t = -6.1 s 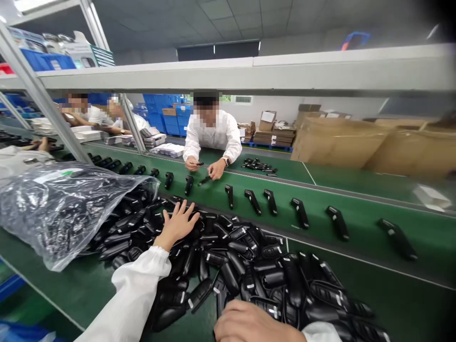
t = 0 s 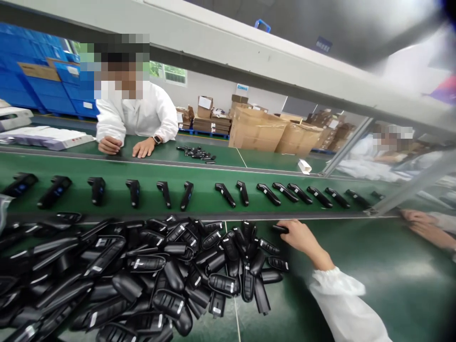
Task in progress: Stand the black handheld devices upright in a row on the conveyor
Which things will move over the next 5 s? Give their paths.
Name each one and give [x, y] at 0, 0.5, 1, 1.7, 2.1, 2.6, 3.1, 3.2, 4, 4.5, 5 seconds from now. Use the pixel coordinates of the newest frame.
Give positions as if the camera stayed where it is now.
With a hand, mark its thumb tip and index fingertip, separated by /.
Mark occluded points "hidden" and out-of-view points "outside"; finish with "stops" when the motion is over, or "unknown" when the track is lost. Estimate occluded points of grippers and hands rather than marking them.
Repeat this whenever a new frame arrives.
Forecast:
black battery cover: [281, 229] [237, 197] [242, 196] hidden hidden hidden hidden hidden hidden hidden hidden
black battery cover: hidden hidden hidden [222, 199] [231, 203] [266, 196] hidden hidden hidden hidden hidden
black battery cover: hidden hidden hidden hidden hidden hidden hidden hidden hidden [241, 213] [255, 201]
right hand: [285, 234]/[277, 227] [236, 201]/[234, 190] [243, 199]/[243, 192] [246, 200]/[243, 199] [236, 197]/[240, 193] [265, 197]/[263, 194] [227, 199]/[226, 189] [227, 197]/[226, 188] [272, 192]/[277, 184] [281, 198]/[283, 188] unknown

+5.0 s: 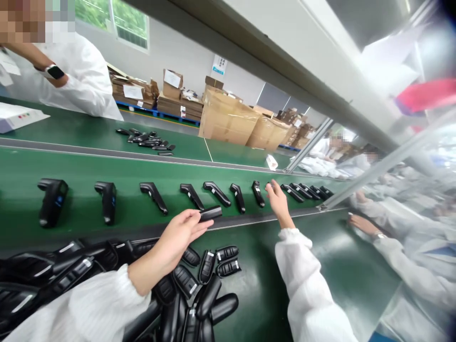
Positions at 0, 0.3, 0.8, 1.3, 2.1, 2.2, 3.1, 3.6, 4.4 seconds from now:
black battery cover: [210, 214] [236, 212] [218, 202] [240, 200] hidden hidden hidden hidden hidden
black battery cover: hidden hidden hidden [184, 215] [202, 220] [203, 222] [229, 198] [237, 193] [237, 193]
black battery cover: hidden hidden hidden hidden hidden hidden hidden [212, 221] [224, 196]
left hand: [202, 212]/[204, 216] [224, 215]/[227, 216] [219, 263]/[223, 260] [185, 222]/[185, 230] [201, 222]/[198, 227] [203, 221]/[200, 226] [206, 259]/[211, 255] [208, 219]/[212, 226] [187, 211]/[185, 220]

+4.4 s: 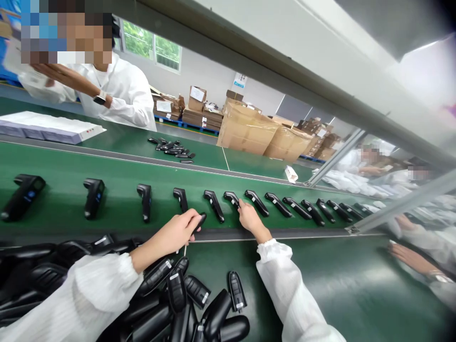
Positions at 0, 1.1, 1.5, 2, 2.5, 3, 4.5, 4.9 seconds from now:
black battery cover: [239, 207] [261, 213] [261, 213] [261, 213] hidden hidden hidden hidden
black battery cover: [199, 223] [237, 207] [244, 210] [244, 210] hidden hidden hidden hidden
black battery cover: hidden [210, 262] [210, 224] [229, 210] [237, 212] hidden hidden hidden
black battery cover: hidden hidden hidden [189, 274] [217, 272] [223, 215] hidden hidden
black battery cover: hidden hidden hidden hidden hidden hidden [166, 222] [195, 218]
left hand: [203, 219]/[200, 228] [205, 265]/[204, 274] [201, 230]/[200, 226] [185, 253]/[186, 251] [205, 265]/[209, 266] [184, 285]/[192, 276] [170, 226]/[172, 220] [165, 280]/[169, 268]
right hand: [240, 210]/[238, 201] [238, 210]/[238, 202] [215, 223]/[212, 216] [231, 212]/[230, 205] [215, 286]/[210, 263] [228, 216]/[222, 209] [195, 211]/[197, 201] [192, 214]/[191, 211]

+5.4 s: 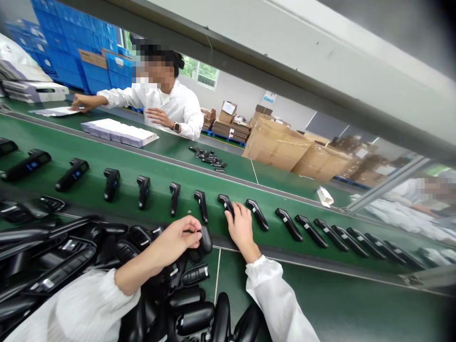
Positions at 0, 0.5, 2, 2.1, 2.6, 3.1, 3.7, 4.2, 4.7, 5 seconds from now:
black battery cover: [232, 215] [241, 220] hidden hidden hidden hidden hidden hidden hidden hidden
black battery cover: [205, 238] [211, 217] [198, 210] [202, 212] [202, 212] hidden hidden hidden hidden hidden
black battery cover: hidden hidden hidden [177, 259] [187, 235] [193, 235] [229, 220] [232, 214] hidden hidden
black battery cover: hidden hidden hidden hidden hidden hidden hidden [194, 231] [201, 233] [229, 219]
left hand: [203, 236]/[200, 234] [190, 257]/[195, 254] [179, 271]/[182, 255] [179, 269]/[181, 256] [186, 234]/[188, 239] [198, 237]/[193, 241] [195, 264]/[202, 262] [198, 236]/[199, 222] [200, 246]/[204, 223] [200, 274]/[211, 263]
right hand: [228, 214]/[229, 205] [216, 219]/[215, 214] [216, 211]/[219, 200] [225, 218]/[225, 208] [206, 228]/[200, 223] [194, 246]/[194, 243] [230, 221]/[227, 212] [219, 220]/[219, 216] [202, 233]/[204, 222] [231, 221]/[225, 214]

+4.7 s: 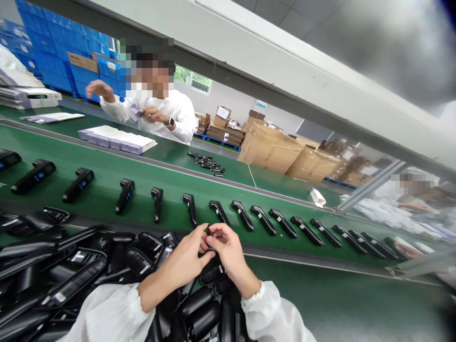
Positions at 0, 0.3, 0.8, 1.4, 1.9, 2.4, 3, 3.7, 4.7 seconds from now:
black battery cover: [210, 237] [234, 223] [238, 219] [248, 219] hidden hidden hidden hidden hidden
black battery cover: hidden hidden [218, 257] [214, 228] [233, 220] [238, 219] hidden hidden hidden
black battery cover: hidden hidden hidden hidden [229, 280] [209, 230] [227, 222] [232, 221] hidden
black battery cover: hidden hidden hidden hidden hidden hidden hidden [198, 250] [235, 223]
left hand: [208, 250]/[210, 227] [209, 277]/[219, 266] [212, 253]/[210, 263] [210, 229]/[212, 238] [222, 293]/[225, 291] [210, 235]/[211, 233] [199, 275]/[202, 263] [209, 232]/[203, 238] [196, 226]/[186, 218]
right hand: [210, 237]/[211, 227] [235, 224]/[229, 218] [240, 219]/[239, 214] [220, 227]/[220, 222] [234, 225]/[232, 218] [219, 225]/[213, 221] [228, 226]/[227, 215] [203, 249]/[198, 224] [236, 228]/[235, 218]

